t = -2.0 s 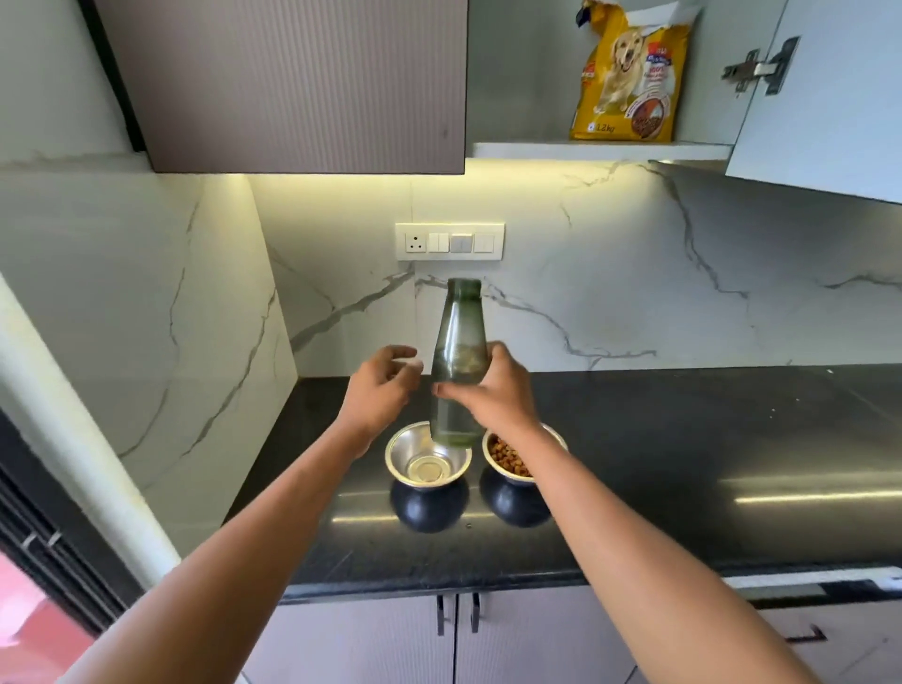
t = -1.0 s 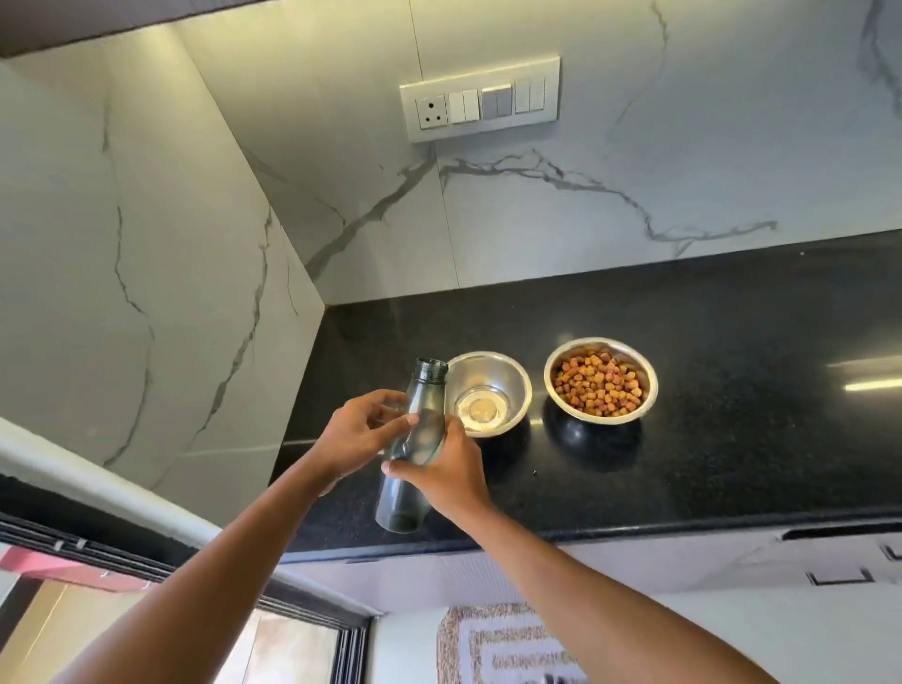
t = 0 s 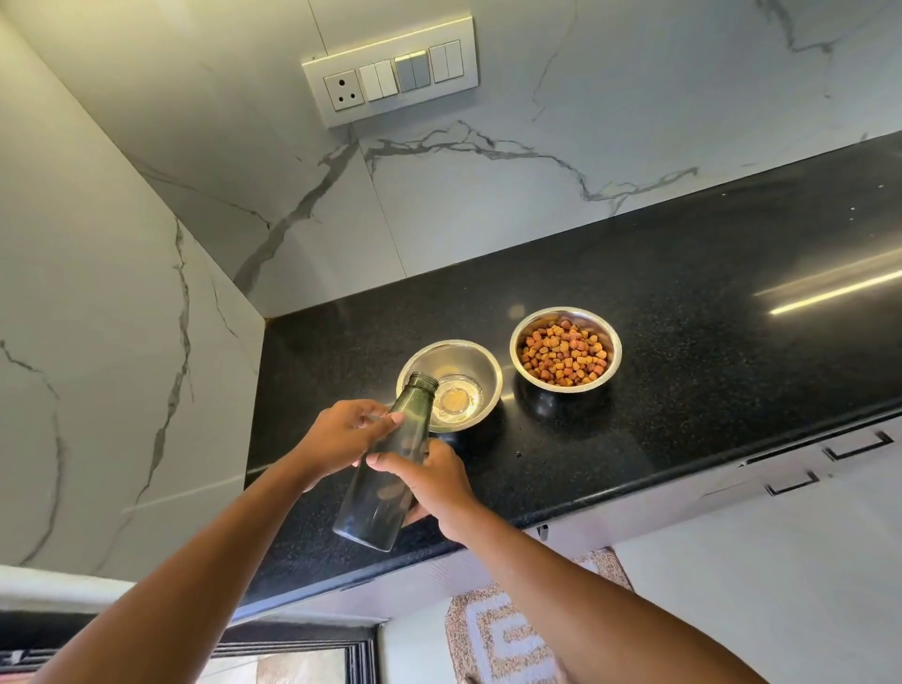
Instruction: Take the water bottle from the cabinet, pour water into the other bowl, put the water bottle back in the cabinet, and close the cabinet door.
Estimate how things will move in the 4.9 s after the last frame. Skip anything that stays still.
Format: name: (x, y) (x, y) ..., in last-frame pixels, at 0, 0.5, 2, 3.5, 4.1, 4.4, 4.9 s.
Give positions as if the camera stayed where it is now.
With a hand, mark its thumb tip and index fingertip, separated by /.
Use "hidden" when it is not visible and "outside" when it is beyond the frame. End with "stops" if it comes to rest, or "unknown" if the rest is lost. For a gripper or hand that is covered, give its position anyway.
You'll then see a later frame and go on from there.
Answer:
translucent green water bottle: (390, 463) (401, 464) (531, 446) (547, 426) (552, 432) (541, 428) (548, 419)
left hand: (397, 411)/(397, 421) (400, 411)/(402, 423) (389, 487)/(398, 455) stops
right hand: (367, 465)/(389, 457) (379, 463)/(393, 456) (516, 449)/(515, 436) (534, 424)/(533, 416) (536, 429)/(536, 419) (524, 427)/(528, 422) (530, 414)/(537, 413)

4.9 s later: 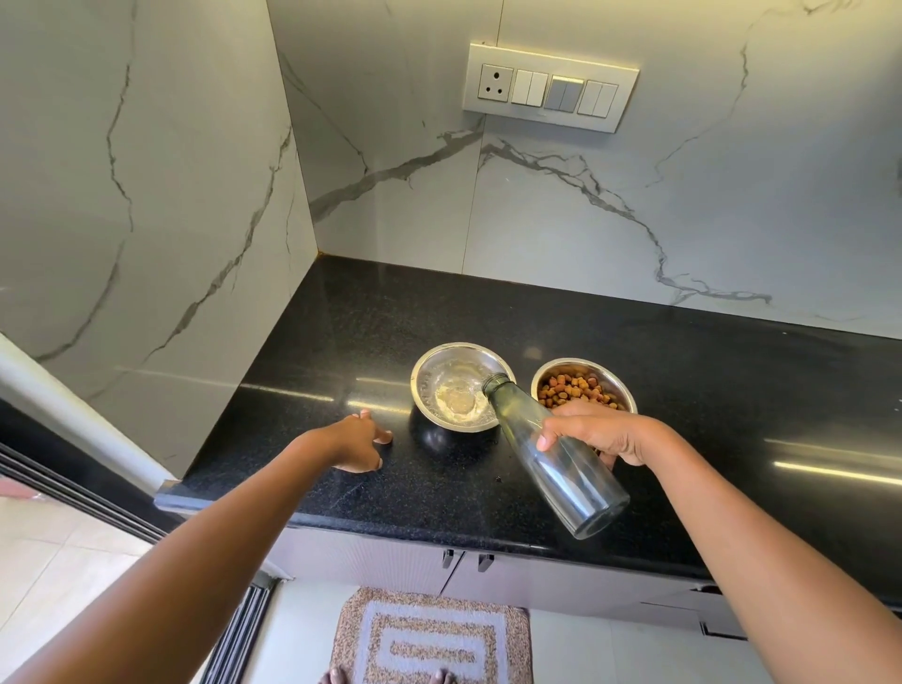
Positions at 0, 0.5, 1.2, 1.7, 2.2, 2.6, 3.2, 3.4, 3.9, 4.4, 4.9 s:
translucent green water bottle: (554, 457) (536, 471) (499, 444) (556, 350) outside outside outside outside outside stops
left hand: (372, 458)/(390, 430) (371, 460)/(391, 429) (365, 449)/(394, 433) (449, 332)/(466, 330) outside outside outside outside outside outside unknown
right hand: (539, 444)/(540, 448) (518, 461)/(523, 454) (479, 460)/(502, 423) (521, 371)/(571, 333) outside outside outside outside outside outside unknown

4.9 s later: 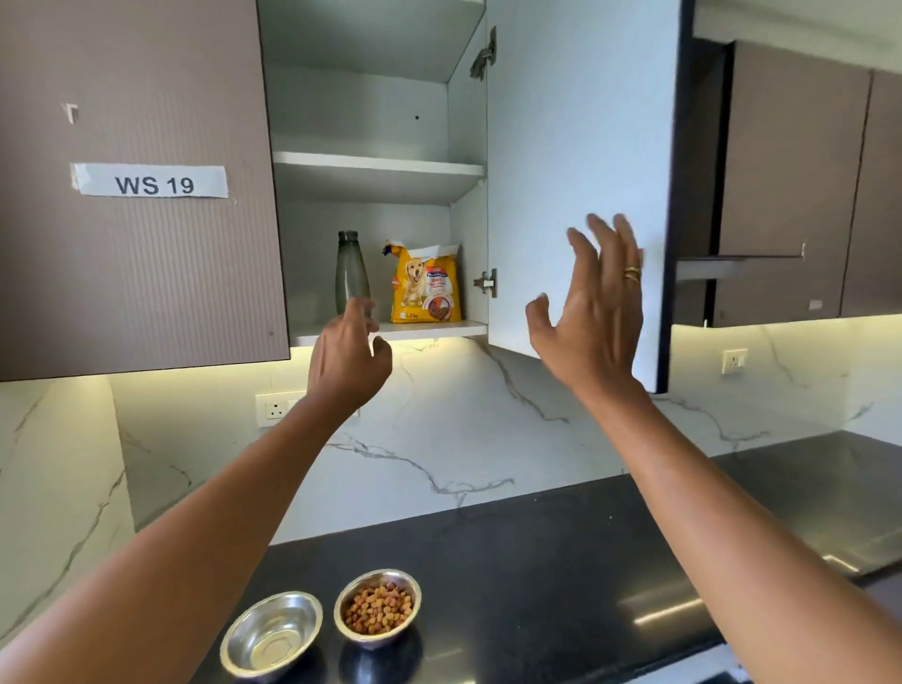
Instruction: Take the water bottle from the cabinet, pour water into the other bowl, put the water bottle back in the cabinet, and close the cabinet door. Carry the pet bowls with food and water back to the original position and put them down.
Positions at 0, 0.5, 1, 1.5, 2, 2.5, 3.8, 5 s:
brown cabinet door with instruction sheet: (581, 176) (583, 175) (462, 185) (398, 199) (395, 227) (403, 236) (405, 318) (405, 318)
left hand: (377, 341)/(371, 306) (423, 367)/(415, 328) (328, 360)/(323, 325) (269, 347)/(266, 317) (265, 381)/(268, 334) (270, 391)/(276, 342) (246, 682)/outside (237, 665)/(243, 677)
right hand: (547, 295)/(578, 240) (632, 292)/(663, 238) (406, 315)/(445, 257) (295, 341)/(339, 280) (283, 353)/(316, 296) (312, 367)/(318, 325) (426, 628)/(427, 638) (407, 597)/(408, 605)

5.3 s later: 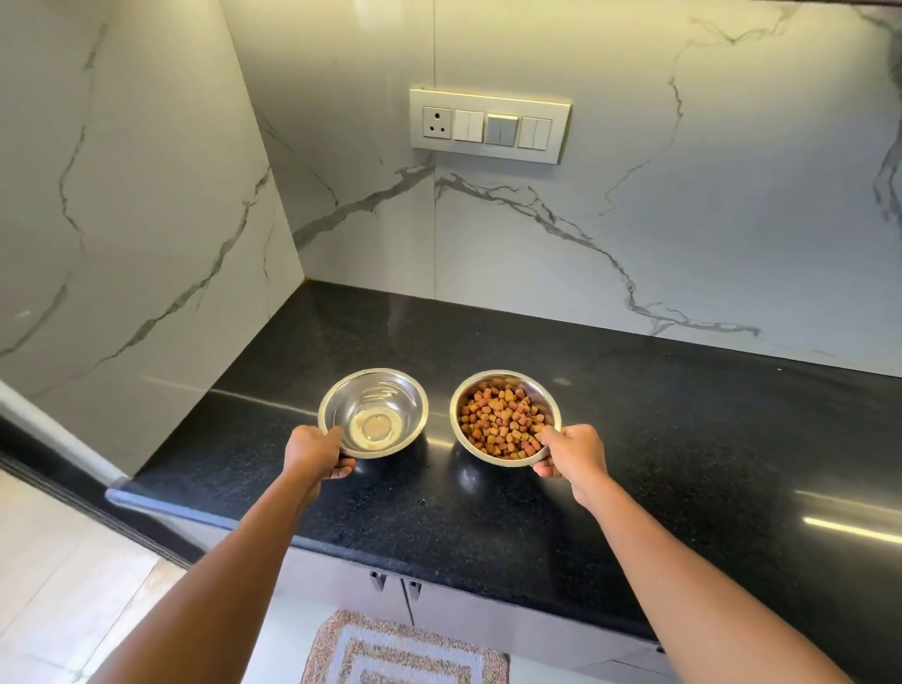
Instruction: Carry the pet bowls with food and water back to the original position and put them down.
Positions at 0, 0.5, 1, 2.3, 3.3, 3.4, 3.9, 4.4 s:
steel water bowl: (374, 413) (232, 479) outside outside outside outside outside outside
steel bowl of kibble: (505, 419) (406, 437) (207, 542) outside outside outside outside outside
left hand: (332, 440)/(340, 449) (190, 516)/(204, 526) outside outside outside outside outside outside
right hand: (543, 432)/(542, 442) (455, 444)/(451, 460) (269, 533)/(271, 555) outside outside outside outside outside

